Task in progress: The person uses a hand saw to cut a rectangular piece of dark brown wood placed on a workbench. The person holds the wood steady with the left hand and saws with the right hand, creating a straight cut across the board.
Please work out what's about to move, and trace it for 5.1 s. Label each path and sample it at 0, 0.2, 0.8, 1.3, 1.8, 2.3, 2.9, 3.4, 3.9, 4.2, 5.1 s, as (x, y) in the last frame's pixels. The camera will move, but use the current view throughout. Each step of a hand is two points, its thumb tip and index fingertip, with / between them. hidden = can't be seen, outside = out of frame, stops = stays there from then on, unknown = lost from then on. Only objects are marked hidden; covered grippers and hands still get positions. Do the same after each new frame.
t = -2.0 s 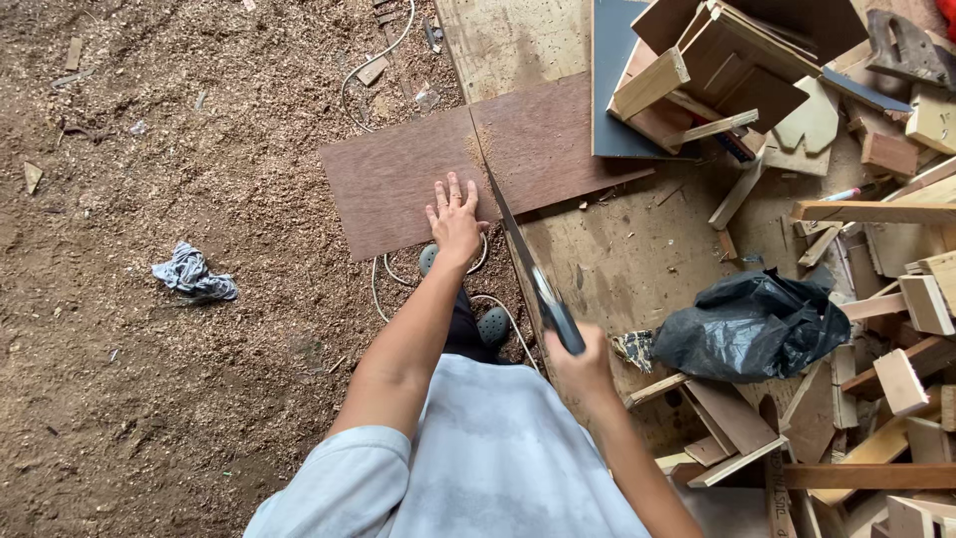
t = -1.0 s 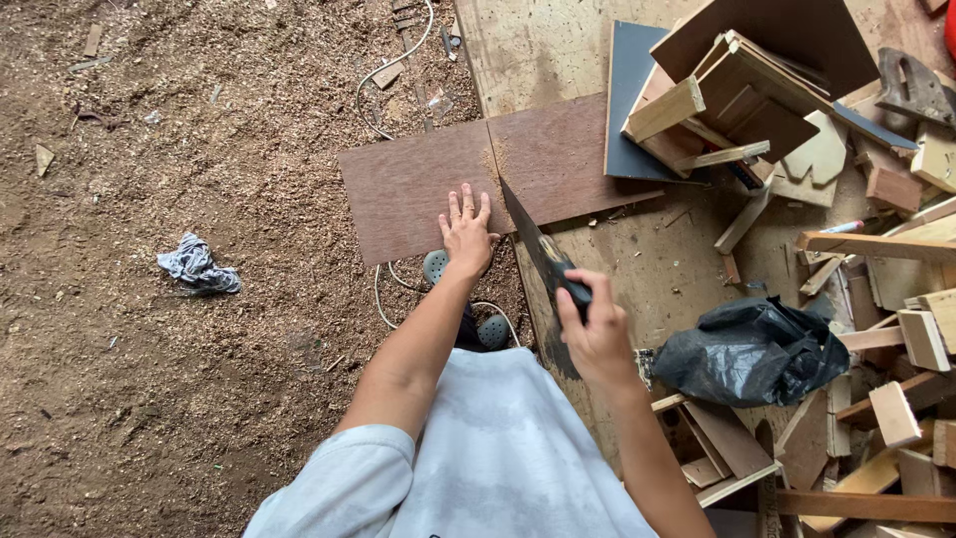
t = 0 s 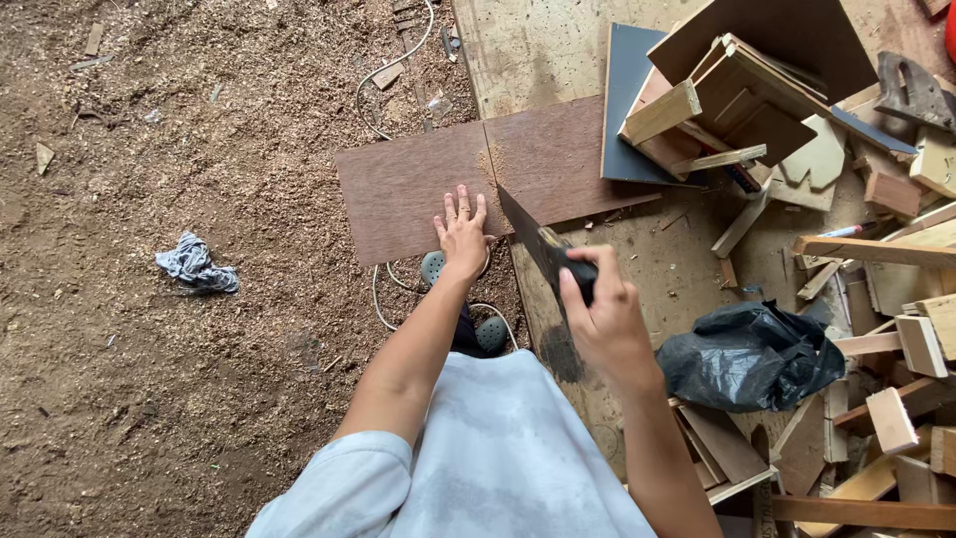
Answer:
hand saw with black handle: (544, 244) (518, 200) (546, 254) (519, 201) (543, 243) (517, 197) (549, 248) (522, 203) (526, 222) (560, 256) (526, 211)
right hand: (565, 274)/(571, 260) (527, 216)/(538, 201) (568, 285)/(576, 268) (526, 221)/(535, 209) (558, 264)/(567, 248) (523, 213)/(534, 199) (572, 274)/(580, 257) (534, 212)/(545, 200) (534, 250)/(543, 235) (584, 278)/(596, 260) (537, 237)/(545, 224)

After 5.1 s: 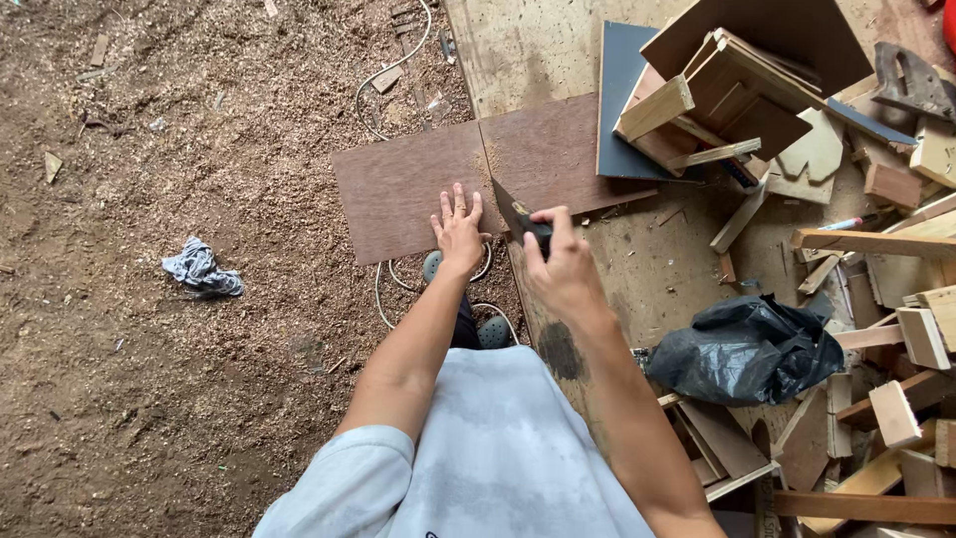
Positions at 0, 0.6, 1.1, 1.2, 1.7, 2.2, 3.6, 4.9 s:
hand saw with black handle: (517, 214) (519, 213) (527, 238) (540, 255) (518, 230) (538, 255) (545, 228) (508, 206)
right hand: (528, 239)/(536, 225) (533, 235)/(543, 222) (543, 282)/(551, 271) (558, 295)/(566, 281) (524, 278)/(537, 265) (553, 302)/(560, 266) (572, 262)/(586, 226) (517, 229)/(528, 200)

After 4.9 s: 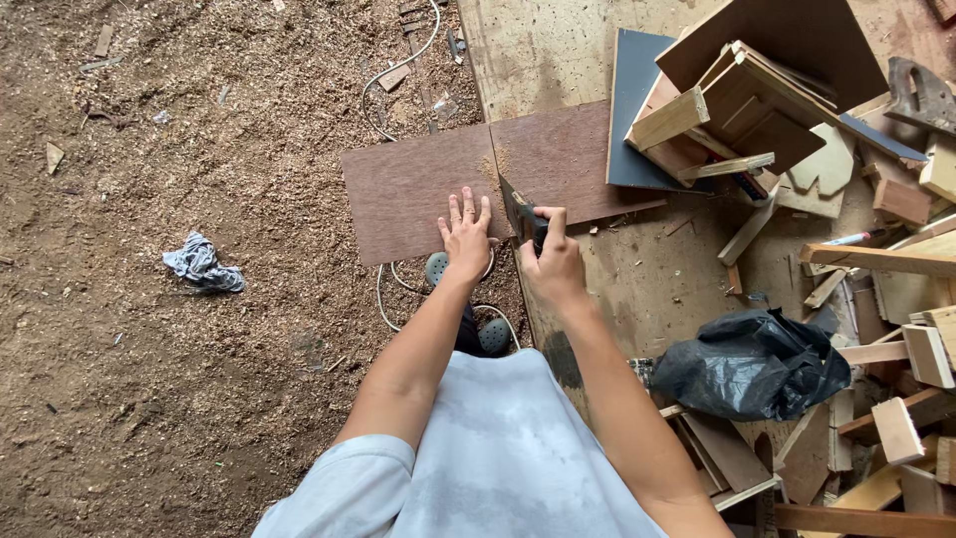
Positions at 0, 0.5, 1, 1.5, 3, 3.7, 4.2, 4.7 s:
hand saw with black handle: (520, 212) (530, 231) (553, 232) (524, 209) (549, 197) (519, 196) stops
right hand: (528, 236)/(541, 207) (535, 284)/(552, 267) (572, 254)/(599, 206) (535, 243)/(550, 197) (575, 209)/(586, 170) (523, 225)/(530, 185) (529, 214)/(538, 181) (523, 205)/(537, 173)

